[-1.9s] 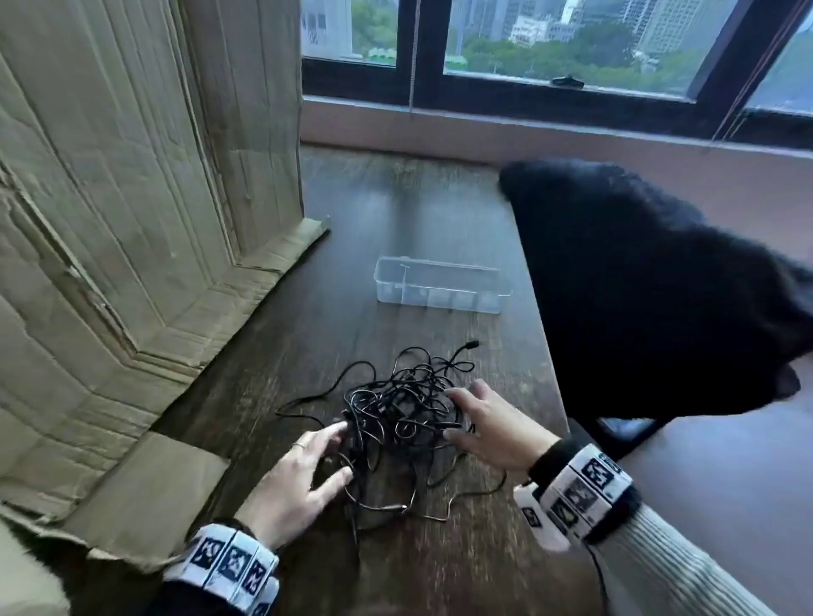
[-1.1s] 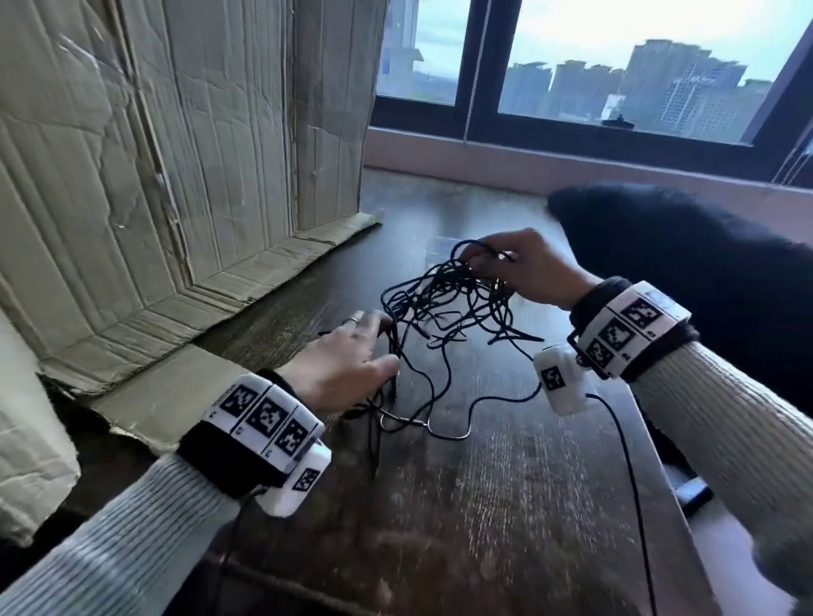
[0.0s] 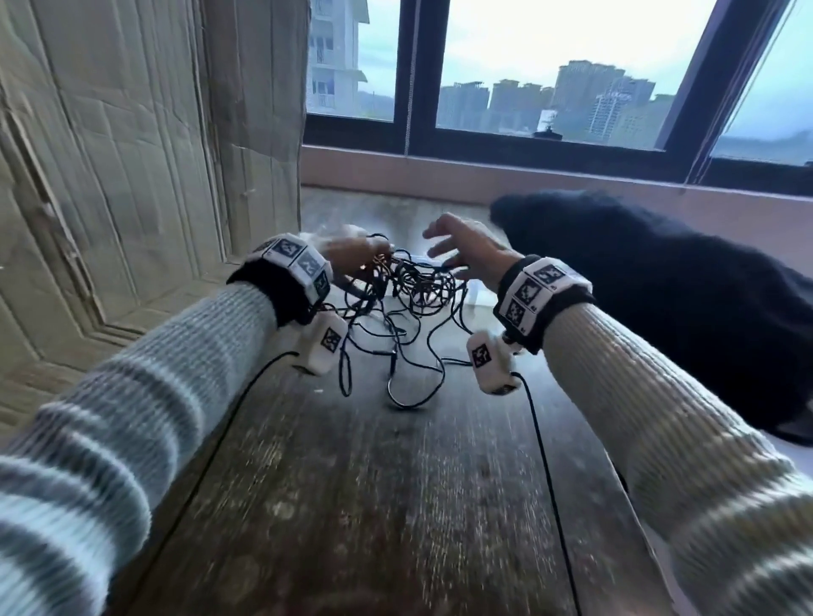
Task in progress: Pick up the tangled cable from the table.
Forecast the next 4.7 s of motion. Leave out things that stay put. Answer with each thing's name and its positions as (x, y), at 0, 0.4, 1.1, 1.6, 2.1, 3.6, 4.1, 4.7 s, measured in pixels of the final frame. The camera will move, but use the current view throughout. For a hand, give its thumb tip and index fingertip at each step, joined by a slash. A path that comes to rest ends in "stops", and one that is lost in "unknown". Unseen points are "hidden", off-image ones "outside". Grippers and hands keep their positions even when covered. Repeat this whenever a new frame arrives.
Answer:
tangled black cables: (406, 295) (404, 327) (420, 322) (416, 340) (393, 322) (413, 334) (407, 339) (404, 355)
small thin black cable bundle: hidden hidden hidden hidden hidden hidden (424, 251) (458, 262)
left hand: (394, 260)/(386, 262) (358, 293)/(386, 279) (333, 293)/(363, 284) (428, 315)/(428, 238) (351, 263)/(350, 256) (426, 242)/(436, 212) (443, 255)/(435, 258) (364, 359)/(372, 350)
right hand: (429, 229)/(422, 239) (406, 295)/(407, 287) (461, 289)/(459, 292) (446, 275)/(439, 275) (545, 222)/(524, 210) (412, 291)/(429, 259) (445, 249)/(440, 254) (499, 253)/(491, 249)

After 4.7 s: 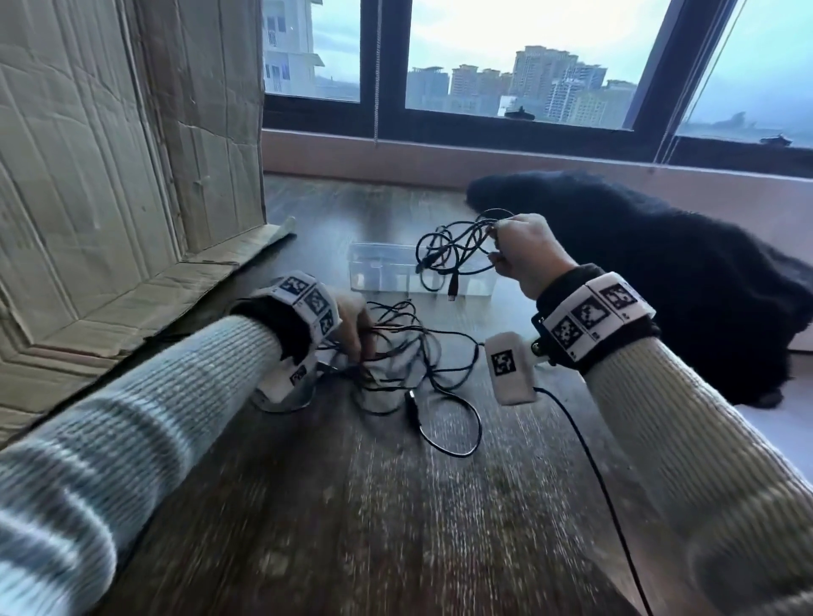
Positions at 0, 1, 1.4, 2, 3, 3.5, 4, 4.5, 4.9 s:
tangled black cables: (400, 358) (365, 352) (365, 352) (300, 346) (342, 370) (344, 369) (340, 347) (375, 374) (344, 366)
small thin black cable bundle: (455, 250) (494, 258) (479, 237) (490, 271) (475, 336) (483, 346) stops
left hand: (354, 365)/(361, 354) (313, 159)/(330, 167) (481, 286)/(468, 252) (447, 399)/(409, 395) (354, 330)/(362, 318) (391, 254)/(392, 237) (288, 302)/(291, 312) (432, 399)/(432, 320) (376, 324)/(386, 321)
right hand: (500, 237)/(492, 233) (543, 212)/(536, 221) (497, 208)/(494, 213) (532, 227)/(529, 230) (496, 338)/(496, 340) (388, 261)/(390, 300) (591, 71)/(592, 72) (550, 38)/(533, 47) (454, 223)/(458, 220)

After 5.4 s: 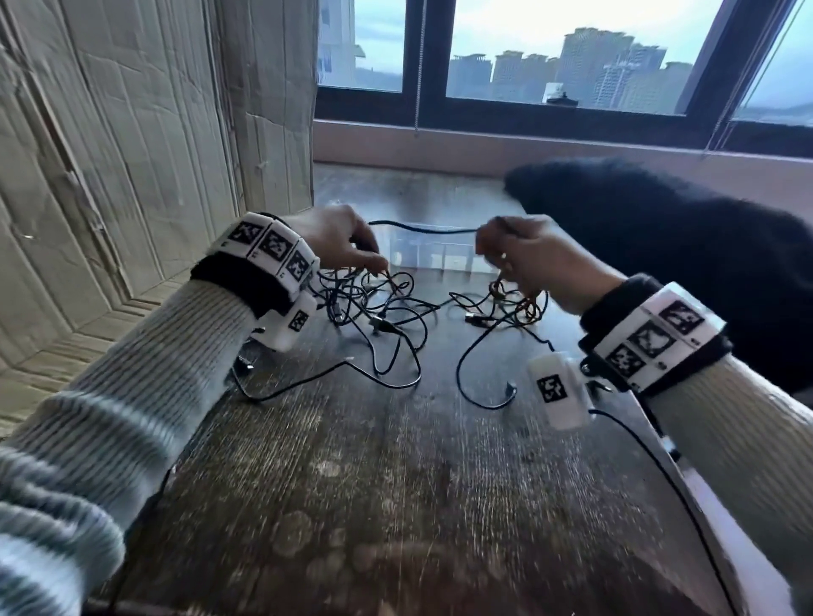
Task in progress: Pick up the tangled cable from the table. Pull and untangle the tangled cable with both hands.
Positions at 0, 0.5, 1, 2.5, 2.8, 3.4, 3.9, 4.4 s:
tangled black cables: (375, 311) (378, 303) (376, 303) (394, 318) (373, 300) (344, 293) (391, 313) (368, 292)
left hand: (398, 269)/(381, 270) (340, 288)/(332, 261) (390, 213)/(389, 224) (415, 333)/(388, 342) (352, 279)/(336, 286) (299, 196)/(305, 213) (405, 320)/(441, 274) (382, 195)/(389, 199)
right hand: (476, 230)/(475, 254) (582, 114)/(572, 141) (614, 78)/(605, 100) (642, 59)/(626, 73) (665, 81)/(664, 99) (614, 168)/(593, 169) (584, 61)/(555, 53) (527, 93)/(509, 107)

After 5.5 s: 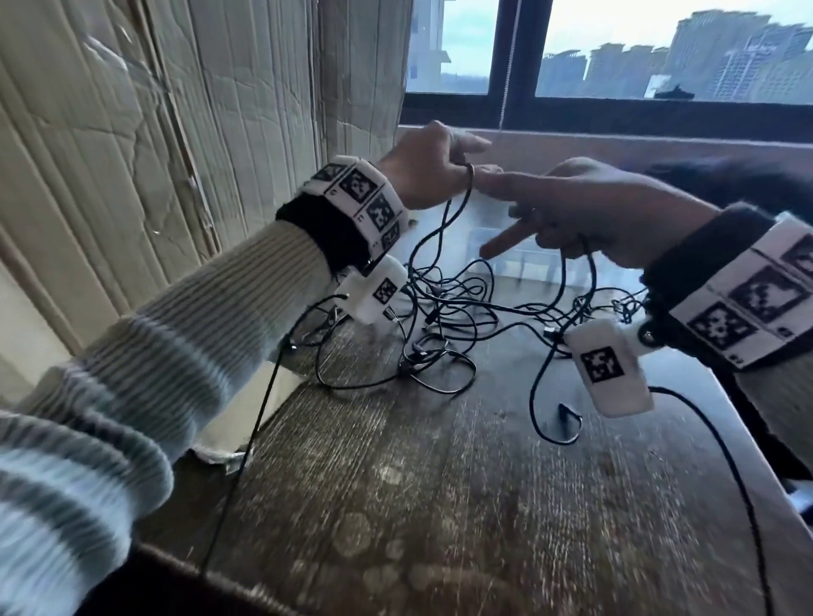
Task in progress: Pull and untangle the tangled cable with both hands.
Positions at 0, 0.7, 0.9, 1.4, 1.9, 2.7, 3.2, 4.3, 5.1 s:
tangled black cables: (442, 315) (452, 311) (440, 313) hidden hidden (454, 299) (452, 315) (446, 322) (449, 323)
left hand: (504, 169)/(493, 153) (522, 164)/(525, 152) (441, 251)/(456, 223) unknown
right hand: (472, 174)/(495, 222) (469, 202)/(464, 225) (521, 144)/(498, 166) unknown

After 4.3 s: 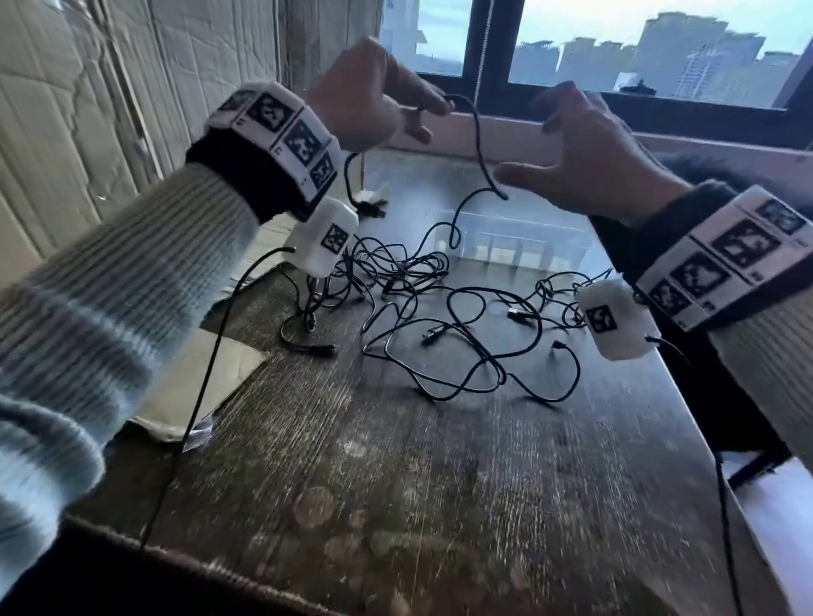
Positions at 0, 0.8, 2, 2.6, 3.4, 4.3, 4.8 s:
tangled black cables: (413, 298) (416, 301) (405, 296) (415, 301) (423, 300) (434, 307) (439, 308)
left hand: (432, 123)/(451, 111) (380, 234)/(371, 218) (393, 115)/(404, 138) (417, 196)/(408, 195) (382, 151)/(385, 170) (520, 76)/(530, 79) (464, 243)/(480, 205)
right hand: (496, 170)/(525, 122) (536, 94)/(512, 130) (438, 136)/(432, 133) (510, 45)/(519, 78) (654, 5)/(642, 61) (412, 167)/(433, 197) (507, 57)/(509, 100)

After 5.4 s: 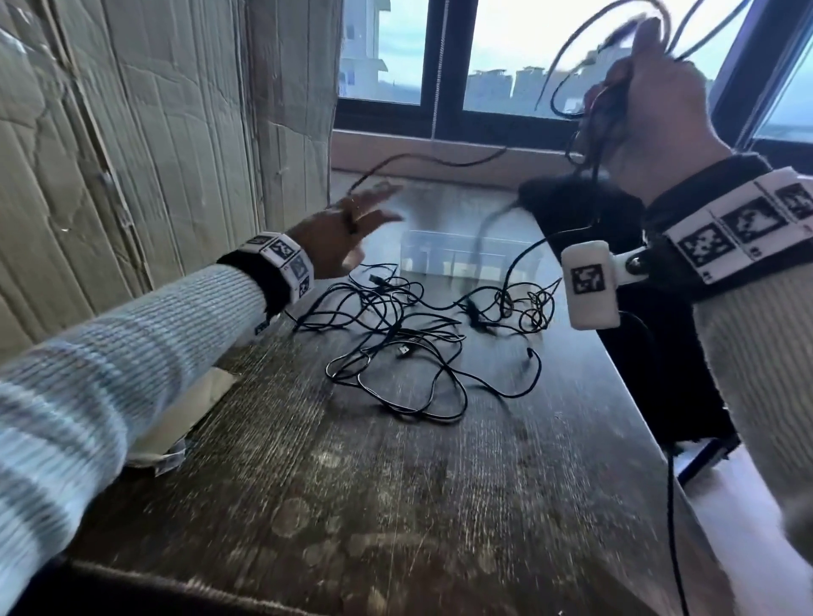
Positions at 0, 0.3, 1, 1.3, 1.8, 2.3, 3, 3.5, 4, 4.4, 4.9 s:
tangled black cables: (400, 333) (406, 349) (410, 350) (409, 353) (407, 351) (410, 336) (397, 348) (421, 352) stops
left hand: (357, 238)/(398, 212) (421, 336)/(429, 286) (352, 323)/(351, 297) (341, 353)/(324, 330) (286, 183)/(291, 186) (385, 151)/(385, 160) (315, 281)/(310, 217) (383, 317)/(379, 302) (382, 192)/(377, 199) (410, 252)/(394, 204) (377, 333)/(347, 248)
right hand: (642, 26)/(612, 67) (648, 62)/(618, 103) (460, 371)/(446, 312) (488, 383)/(469, 361) (483, 356)/(466, 341) (408, 172)/(409, 198) (538, 156)/(536, 153) (492, 179)/(499, 206) (466, 254)/(464, 266) (518, 154)/(505, 171) (560, 186)/(544, 193)

